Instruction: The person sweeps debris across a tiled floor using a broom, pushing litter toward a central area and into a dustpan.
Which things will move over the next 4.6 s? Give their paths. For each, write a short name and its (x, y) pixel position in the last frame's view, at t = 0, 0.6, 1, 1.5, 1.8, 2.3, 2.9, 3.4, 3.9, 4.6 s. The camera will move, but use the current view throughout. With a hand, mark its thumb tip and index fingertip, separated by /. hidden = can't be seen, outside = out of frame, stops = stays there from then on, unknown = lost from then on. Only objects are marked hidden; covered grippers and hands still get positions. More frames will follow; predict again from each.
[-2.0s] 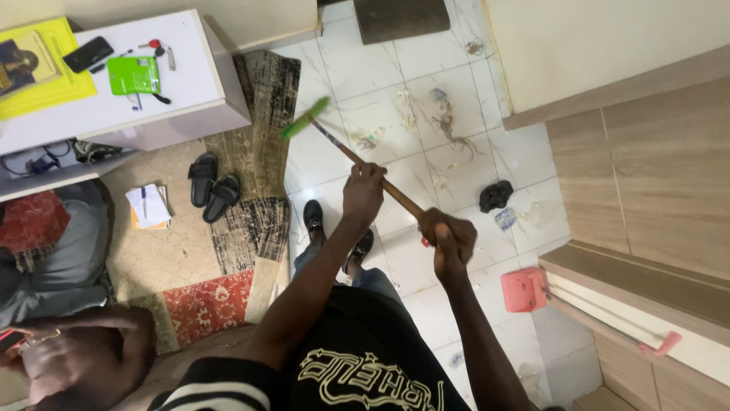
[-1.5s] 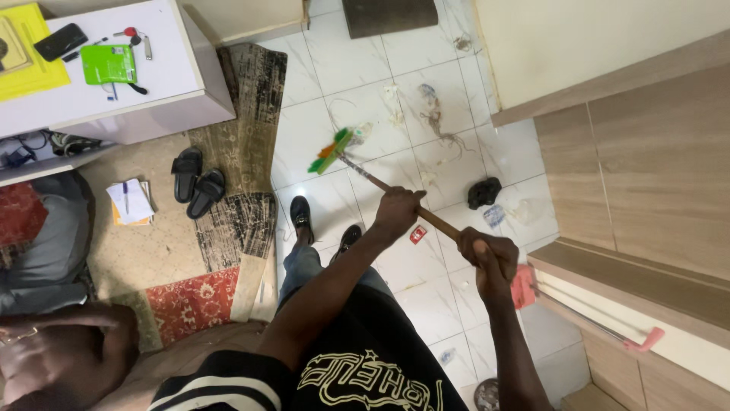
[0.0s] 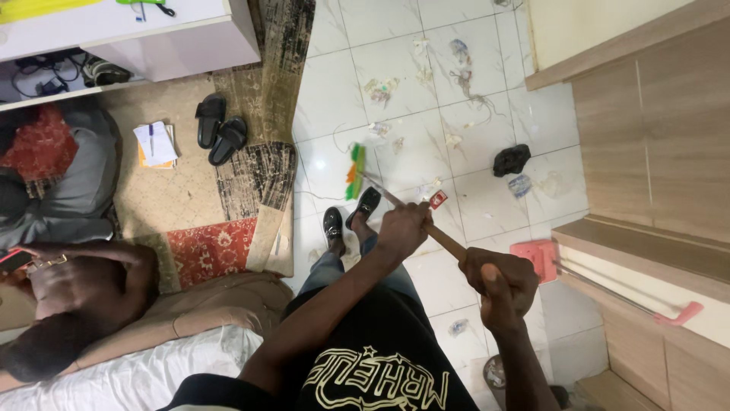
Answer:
green broom with wooden handle: (390, 198) (379, 207) (382, 214) (428, 243) (451, 209) (416, 181) (422, 148) (475, 172) (521, 149) (582, 111)
crumpled yellowish wrapper: (380, 90) (380, 90) (380, 90) (380, 90) (380, 90) (407, 152) (456, 141) stops
left hand: (427, 222)/(428, 212) (418, 228)/(411, 229) (419, 236)/(411, 236) (467, 287)/(473, 271) (495, 266)/(493, 254) (436, 218)/(430, 212) (435, 184)/(430, 180) (463, 203)/(458, 197) (497, 182)/(487, 177) (540, 152)/(533, 147)
right hand: (490, 268)/(489, 290) (469, 255)/(477, 280) (478, 271)/(477, 296) (575, 363)/(561, 351) (614, 394)/(579, 396) (490, 260)/(477, 288) (510, 232)/(497, 261) (543, 279)/(518, 302) (593, 221)/(559, 240) (654, 175)/(618, 193)

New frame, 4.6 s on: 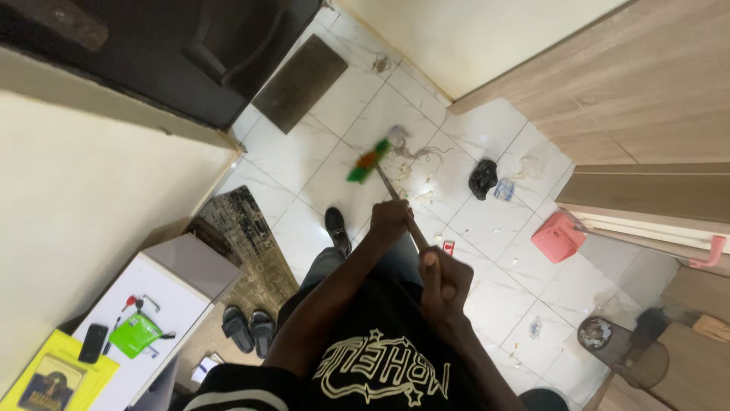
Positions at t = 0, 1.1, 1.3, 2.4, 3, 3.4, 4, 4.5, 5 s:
green broom with wooden handle: (392, 192) (402, 131) (431, 135) (399, 24) (389, 9) outside outside (406, 29) (425, 63)
small brown debris clump: (381, 64) (381, 64) (381, 64) (448, 68) (429, 134) stops
left hand: (413, 216)/(406, 214) (419, 164)/(410, 163) (444, 164)/(434, 166) (415, 94)/(406, 100) (404, 81)/(398, 80) (363, 27)/(358, 35) (410, 81)/(405, 82) (417, 96)/(411, 97) (421, 123)/(413, 121)
right hand: (432, 251)/(427, 274) (478, 179)/(467, 206) (491, 165)/(483, 196) outside/(448, 51) outside/(415, 35) outside/(382, 4) outside/(410, 13) (469, 40)/(450, 80) (492, 106)/(475, 142)

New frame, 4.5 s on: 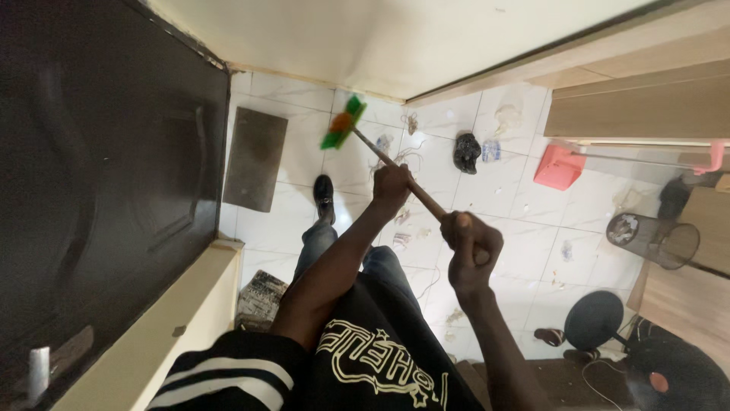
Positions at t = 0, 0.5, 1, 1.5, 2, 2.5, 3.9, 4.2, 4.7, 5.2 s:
green broom with wooden handle: (382, 156) (414, 188) (504, 227) (452, 254) (518, 276) (428, 258) (408, 320) (423, 321) (405, 334) (410, 386)
tangled string with plastic scrap: (386, 151) (386, 151) (461, 216) (472, 242) (524, 252) (414, 172) stops
left hand: (408, 178)/(403, 180) (423, 200)/(415, 200) (495, 238)/(491, 234) (460, 249)/(447, 253) (508, 274)/(500, 270) (432, 257)/(427, 255) (427, 318)/(417, 318) (436, 319)/(428, 318) (412, 328)/(407, 325) (416, 376)/(409, 368)
right hand: (461, 218)/(457, 249) (514, 307)/(504, 306) (600, 334)/(584, 350) (576, 348)/(561, 359) outside (490, 323)/(489, 342) outside outside outside outside

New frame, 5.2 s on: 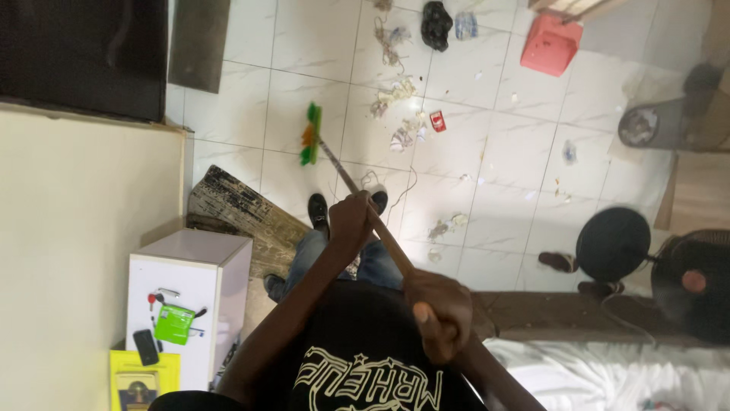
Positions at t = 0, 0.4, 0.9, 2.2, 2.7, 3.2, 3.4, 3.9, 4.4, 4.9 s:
green broom with wooden handle: (348, 180) (399, 209) (377, 230) (389, 245) (425, 259) (448, 201) (487, 201) (444, 149) (462, 130) (430, 101)
crumpled yellowish wrapper: (392, 96) (392, 96) (392, 96) (392, 96) (392, 96) (392, 96) (392, 96) (392, 96) (458, 58) outside
thin looped string: (399, 183) (399, 183) (396, 195) (459, 188) stops
left hand: (374, 204)/(368, 199) (411, 230)/(408, 228) (405, 247)/(403, 247) (416, 298)/(409, 291) (418, 287)/(420, 287) (452, 223)/(444, 222) (488, 229)/(479, 223) (455, 177)/(443, 176) (464, 175)/(458, 173) (444, 137)/(433, 142)
right hand: (418, 300)/(425, 325) (402, 320)/(410, 343) (413, 330)/(413, 354) (422, 407)/outside (351, 348)/(368, 366) (518, 298)/(502, 317) (574, 286)/(550, 308) (587, 234)/(567, 257) (541, 214)/(521, 238) (523, 136)/(502, 174)

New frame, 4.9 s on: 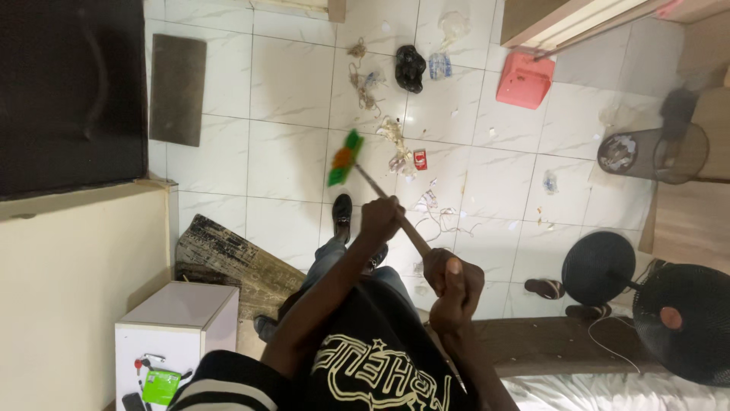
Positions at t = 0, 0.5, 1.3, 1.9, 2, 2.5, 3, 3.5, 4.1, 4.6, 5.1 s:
green broom with wooden handle: (380, 192) (345, 168) (399, 141) (403, 139) (378, 134) (432, 135) (398, 121) (384, 118) (432, 106) (485, 125) (451, 96)
crumpled black plastic bag: (409, 69) (409, 69) (409, 69) (409, 69) (409, 69) (466, 75) (486, 87) (486, 87) (486, 87) (486, 98) (512, 113)
blue and white plastic sachet: (439, 66) (439, 66) (439, 66) (439, 66) (439, 66) (439, 66) (439, 66) (439, 66) (439, 66) (482, 93) (537, 113)
tangled string with plastic scrap: (366, 88) (366, 88) (411, 106) (433, 111) (445, 123) stops
left hand: (404, 209)/(394, 213) (373, 188)/(364, 190) (414, 152)/(410, 152) (420, 158)/(411, 158) (399, 148)/(391, 147) (440, 158)/(436, 157) (419, 142)/(411, 143) (401, 140)/(394, 141) (443, 140)/(437, 137) (482, 151)/(479, 150) (458, 124)/(450, 121)
right hand: (456, 263)/(443, 292) (418, 240)/(418, 268) (467, 160)/(463, 196) (509, 212)/(498, 241) (485, 177)/(475, 208) (488, 194)/(480, 225) (484, 164)/(472, 198) (475, 188)/(461, 217) (549, 195)/(524, 222) (569, 183)/(543, 219) (595, 159)/(566, 194)

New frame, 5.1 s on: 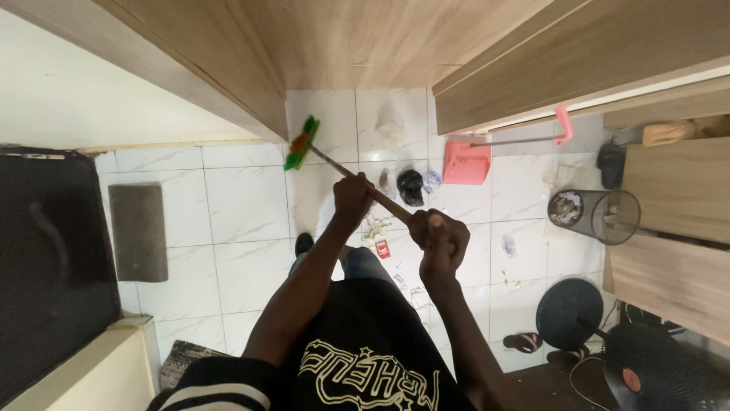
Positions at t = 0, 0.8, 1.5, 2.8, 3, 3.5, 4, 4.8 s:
green broom with wooden handle: (343, 171) (353, 139) (353, 124) (428, 130) (452, 130) (452, 132) (441, 145) (415, 156)
clear plastic bag: (390, 129) (390, 129) (390, 129) (397, 130) (398, 130) (397, 135) (401, 148) (401, 148)
left hand: (374, 188)/(366, 186) (367, 161)/(368, 161) (378, 147)/(373, 148) (452, 153)/(443, 153) (469, 157)/(461, 155) (461, 165)/(458, 151) (436, 180)/(435, 172) (427, 191)/(425, 182)
right hand: (433, 216)/(429, 247) (378, 194)/(381, 220) (435, 146)/(426, 177) (562, 171)/(545, 203) (577, 188)/(557, 217) (585, 213)/(552, 234) (514, 235)/(498, 252) (484, 233)/(474, 255)

